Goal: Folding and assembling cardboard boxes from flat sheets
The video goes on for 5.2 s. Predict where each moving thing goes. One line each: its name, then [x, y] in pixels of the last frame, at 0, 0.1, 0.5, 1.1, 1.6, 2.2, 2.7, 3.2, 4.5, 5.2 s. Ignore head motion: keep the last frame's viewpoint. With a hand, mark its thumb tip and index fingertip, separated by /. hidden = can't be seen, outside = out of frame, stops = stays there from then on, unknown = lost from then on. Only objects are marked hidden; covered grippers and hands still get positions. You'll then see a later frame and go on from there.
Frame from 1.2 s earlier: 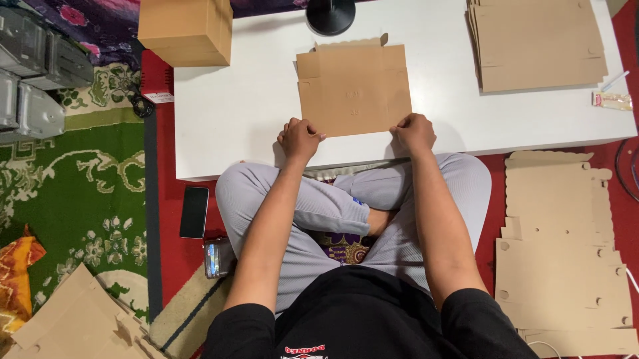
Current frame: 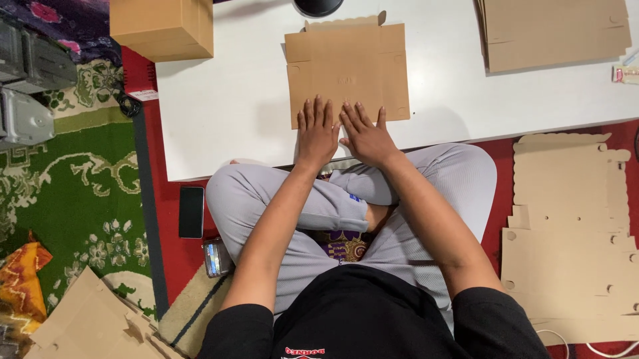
brown cardboard box blank with scalloped flap: [347, 75] [348, 74] [346, 74] [343, 78] [341, 81] [343, 75] [344, 75] [333, 102] [333, 95] [320, 87]
left hand: [340, 123]/[330, 101] [337, 121]/[324, 99] [333, 115]/[311, 97] [304, 120]/[286, 105] [330, 131]/[318, 108] [344, 141]/[337, 116] [328, 142]/[320, 124] [309, 155]/[301, 139] [309, 107]/[299, 72] [302, 120]/[279, 99]
right hand: [340, 139]/[342, 113] [338, 141]/[339, 115] [337, 143]/[336, 119] [370, 136]/[381, 112] [349, 147]/[354, 118] [346, 142]/[339, 120] [368, 137]/[365, 119] [379, 144]/[380, 137] [359, 110]/[354, 49] [363, 107]/[382, 78]

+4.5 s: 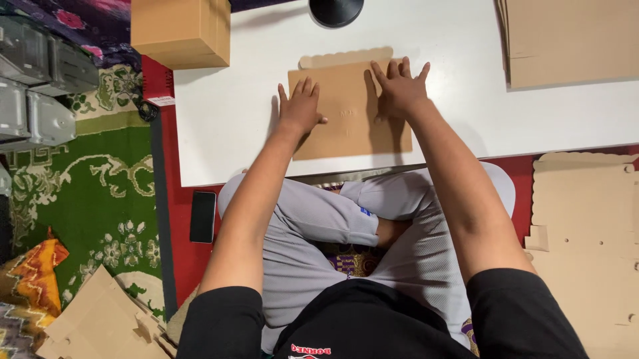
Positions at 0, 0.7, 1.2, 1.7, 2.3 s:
brown cardboard box blank with scalloped flap: [349, 108] [337, 101] [340, 108] [339, 104] [342, 100]
left hand: [325, 120]/[316, 84] [317, 134]/[295, 111] [295, 121]/[291, 111] [285, 107]/[285, 106] [293, 123]/[281, 104]
right hand: [375, 124]/[373, 63] [380, 122]/[401, 94] [399, 118]/[399, 97] [395, 123]/[391, 90] [368, 137]/[391, 81]

